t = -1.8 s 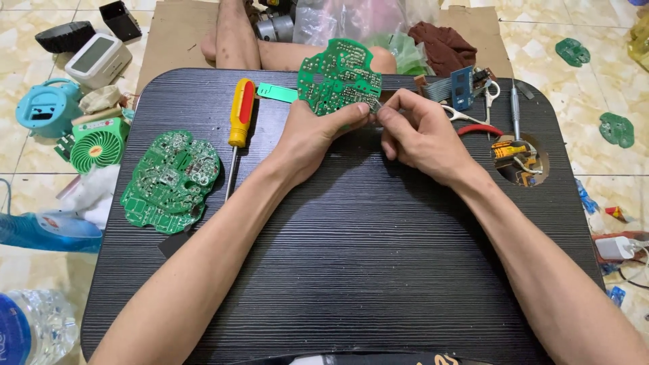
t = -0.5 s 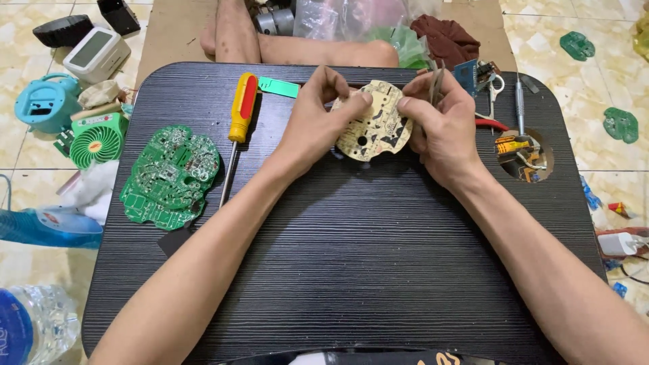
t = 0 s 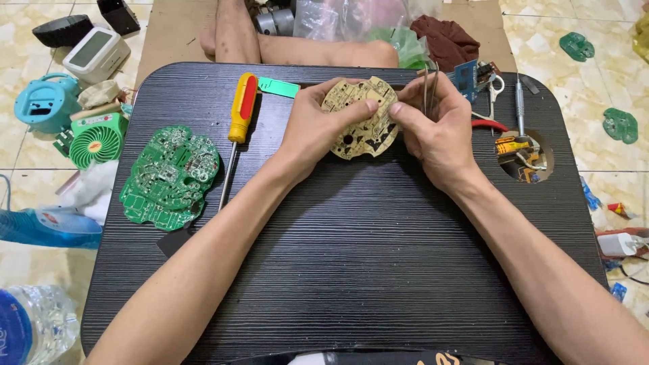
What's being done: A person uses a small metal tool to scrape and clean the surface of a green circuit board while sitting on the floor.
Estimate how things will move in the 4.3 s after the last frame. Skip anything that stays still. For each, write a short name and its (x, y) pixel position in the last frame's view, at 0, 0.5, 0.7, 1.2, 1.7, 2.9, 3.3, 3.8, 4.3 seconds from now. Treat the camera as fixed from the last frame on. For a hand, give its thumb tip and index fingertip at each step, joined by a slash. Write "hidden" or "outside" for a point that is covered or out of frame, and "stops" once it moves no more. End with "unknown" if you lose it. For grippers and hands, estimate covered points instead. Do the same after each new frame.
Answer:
round green and tan circuit board: (362, 119) (367, 134) (366, 136) (361, 131) (353, 111) (355, 118) stops
metal tweezers: (430, 91) (417, 90) (415, 92) (405, 86) (392, 97) (391, 105) (390, 107) (388, 108) (390, 102)
left hand: (383, 109)/(371, 90) (387, 118)/(380, 103) (379, 121)/(375, 103) (374, 116)/(371, 104) (361, 96)/(359, 84) (376, 113)/(359, 95) (372, 112)/(358, 94) (373, 111)/(358, 93) (376, 107)/(361, 92)
right hand: (394, 107)/(406, 96) (386, 102)/(393, 102) (385, 105)/(393, 105) (409, 88)/(388, 97) (397, 104)/(384, 98) (390, 109)/(392, 109) (388, 112)/(389, 113) (386, 116)/(386, 113) (392, 108)/(390, 105)

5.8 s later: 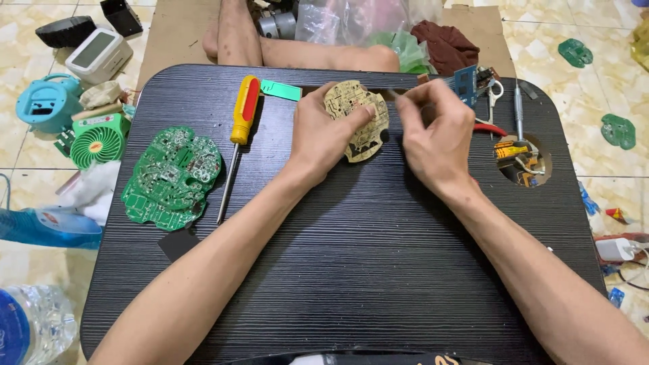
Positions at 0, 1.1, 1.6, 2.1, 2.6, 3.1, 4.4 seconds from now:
metal tweezers: (396, 96) (391, 97) (395, 110) (391, 95) (396, 112) stops
left hand: (373, 113)/(363, 96) (371, 110)/(358, 90) (370, 107)/(357, 88) (367, 109)/(359, 91) (368, 109)/(357, 87) (368, 108)/(359, 89) (372, 107)/(349, 89)
right hand: (400, 99)/(400, 103) (398, 100)/(401, 103) (385, 108)/(390, 108) (396, 99)/(399, 102) (379, 103)/(387, 108) (382, 103)/(387, 113) (382, 104)/(390, 115)

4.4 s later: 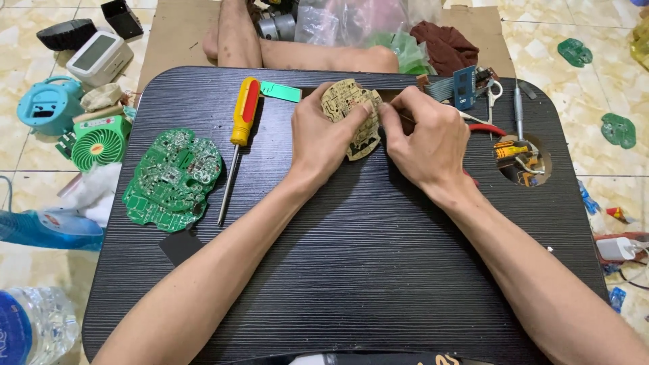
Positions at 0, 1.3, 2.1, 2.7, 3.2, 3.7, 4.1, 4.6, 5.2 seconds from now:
left hand: (373, 108)/(351, 89) (356, 100)/(333, 74) (374, 102)/(342, 85) (375, 102)/(348, 93) (374, 102)/(348, 95) (376, 105)/(350, 92) (368, 109)/(361, 81) (366, 101)/(362, 75) (371, 100)/(362, 71)
right hand: (383, 104)/(391, 116) (399, 104)/(406, 102) (385, 108)/(390, 107) (387, 110)/(388, 108) (388, 111)/(390, 109) (389, 109)/(391, 106) (392, 106)/(397, 105) stops

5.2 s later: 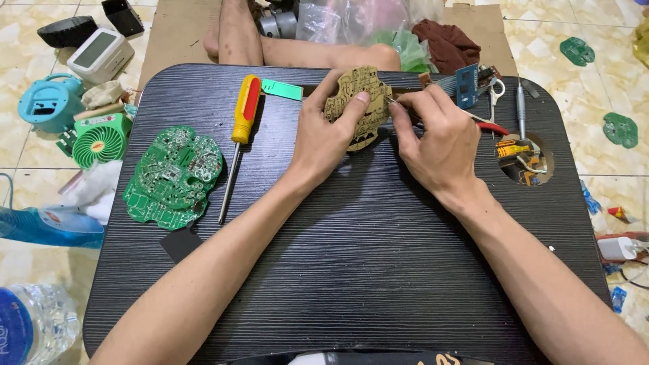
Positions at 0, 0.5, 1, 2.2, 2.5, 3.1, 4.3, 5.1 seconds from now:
round green and tan circuit board: (360, 107) (360, 107) (356, 105) (351, 95) stops
metal tweezers: (398, 103) (401, 98) (407, 95) (437, 102) (447, 104) (445, 107) stops
left hand: (374, 98)/(364, 69) (362, 96)/(361, 81) (348, 90)/(353, 79) (372, 95)/(359, 95) (385, 103)/(369, 102) (389, 105)/(364, 107) (385, 113)/(374, 103) (384, 107)/(374, 104)
right hand: (393, 103)/(398, 107) (396, 102)/(405, 101) (401, 103)/(415, 91) (435, 79)/(415, 83) (418, 110)/(416, 93) (410, 94)/(412, 87) (400, 100)/(407, 94) (404, 96)/(411, 94)

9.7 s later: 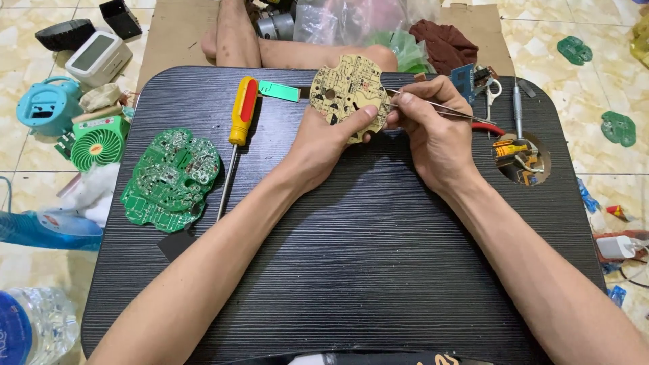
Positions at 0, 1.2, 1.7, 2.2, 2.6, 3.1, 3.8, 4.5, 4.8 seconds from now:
round green and tan circuit board: (351, 97) (355, 92) (375, 123) (378, 119) (367, 117) (363, 127) stops
metal tweezers: (440, 105) (440, 107) (448, 107) (452, 109) (449, 111) (451, 115) (438, 110) stops
left hand: (379, 110)/(370, 105) (370, 116)/(362, 106) (339, 134)/(361, 84) (363, 155)/(370, 75) (366, 108)/(344, 66) (365, 114)/(362, 87) (360, 120)/(362, 86) stops
right hand: (403, 93)/(408, 91) (422, 79)/(399, 91) (413, 112)/(413, 95) (418, 112)/(420, 95) (408, 118)/(415, 97) (418, 95)/(424, 92) (395, 112)/(413, 105) (380, 114)/(407, 103) (380, 114)/(404, 105)

